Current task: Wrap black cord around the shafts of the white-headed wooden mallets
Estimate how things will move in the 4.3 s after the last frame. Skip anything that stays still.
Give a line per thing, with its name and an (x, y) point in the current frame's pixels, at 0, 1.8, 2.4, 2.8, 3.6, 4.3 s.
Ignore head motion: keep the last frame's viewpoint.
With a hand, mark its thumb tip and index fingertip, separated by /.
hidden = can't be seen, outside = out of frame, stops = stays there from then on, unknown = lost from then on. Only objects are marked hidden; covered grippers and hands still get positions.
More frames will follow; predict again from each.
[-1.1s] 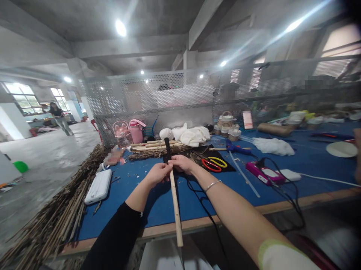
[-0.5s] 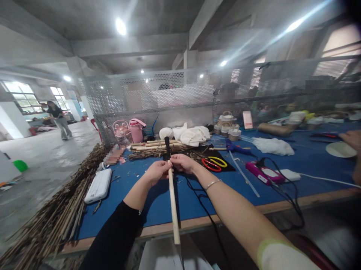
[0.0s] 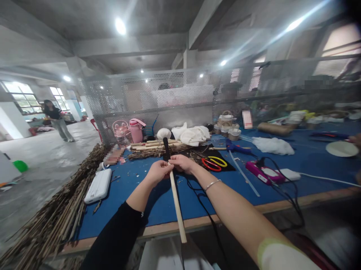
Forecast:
white-headed wooden mallet: (172, 178) (155, 169) (153, 169) stops
black cord: (199, 199) hidden (186, 207) (182, 197) (201, 177) (216, 196)
left hand: (175, 165)/(169, 169) (160, 156)/(159, 159) (159, 155)/(158, 159) stops

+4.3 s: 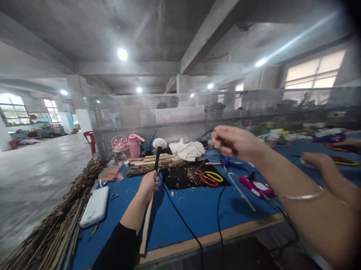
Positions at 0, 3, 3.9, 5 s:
white-headed wooden mallet: (153, 187) (156, 188) hidden (163, 187)
black cord: (218, 210) (187, 215) (195, 221) (195, 221)
left hand: (157, 171)/(157, 175) (165, 174)/(164, 177) unknown
right hand: (214, 133)/(215, 137) (197, 237)/(199, 239) (172, 181)/(170, 176) (170, 170)/(172, 172)

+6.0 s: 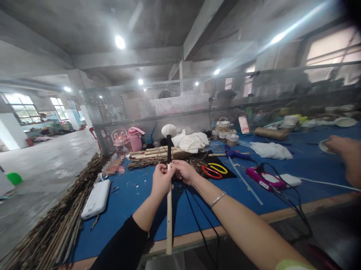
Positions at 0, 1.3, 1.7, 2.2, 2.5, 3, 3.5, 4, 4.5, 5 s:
left hand: (174, 166)/(168, 169) (174, 166)/(173, 172) (177, 171)/(173, 167) (175, 167)/(175, 166) (178, 171)/(173, 167) (176, 167)/(176, 166) (176, 173)/(172, 167) (175, 170)/(174, 172) stops

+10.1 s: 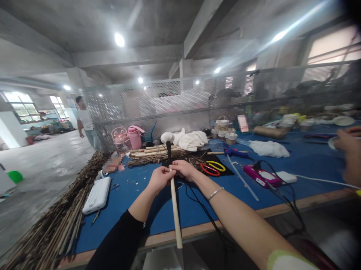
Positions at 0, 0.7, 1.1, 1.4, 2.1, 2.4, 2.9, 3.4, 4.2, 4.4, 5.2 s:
left hand: (178, 170)/(171, 174) (176, 171)/(171, 172) (174, 166)/(174, 170) (174, 171)/(171, 174) (175, 169)/(174, 172) (174, 170)/(171, 172) (175, 169)/(174, 174) (178, 172)/(172, 174) (176, 166)/(174, 171) (175, 166)/(176, 170) (174, 164)/(172, 167)

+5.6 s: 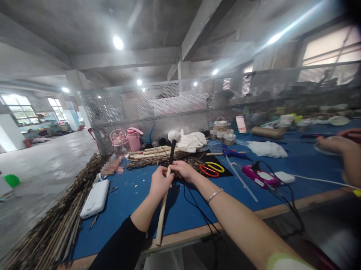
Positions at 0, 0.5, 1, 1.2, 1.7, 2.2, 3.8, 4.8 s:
white-headed wooden mallet: (168, 181) (169, 180) (167, 182) (169, 180) (167, 180) (170, 181) (151, 171) (150, 174)
left hand: (173, 174)/(170, 173) (173, 169)/(173, 173) (171, 171)/(170, 171) (171, 167)/(171, 169) (172, 170)/(170, 174) (172, 171)/(171, 173) (155, 159)/(156, 164) (152, 159)/(155, 163)

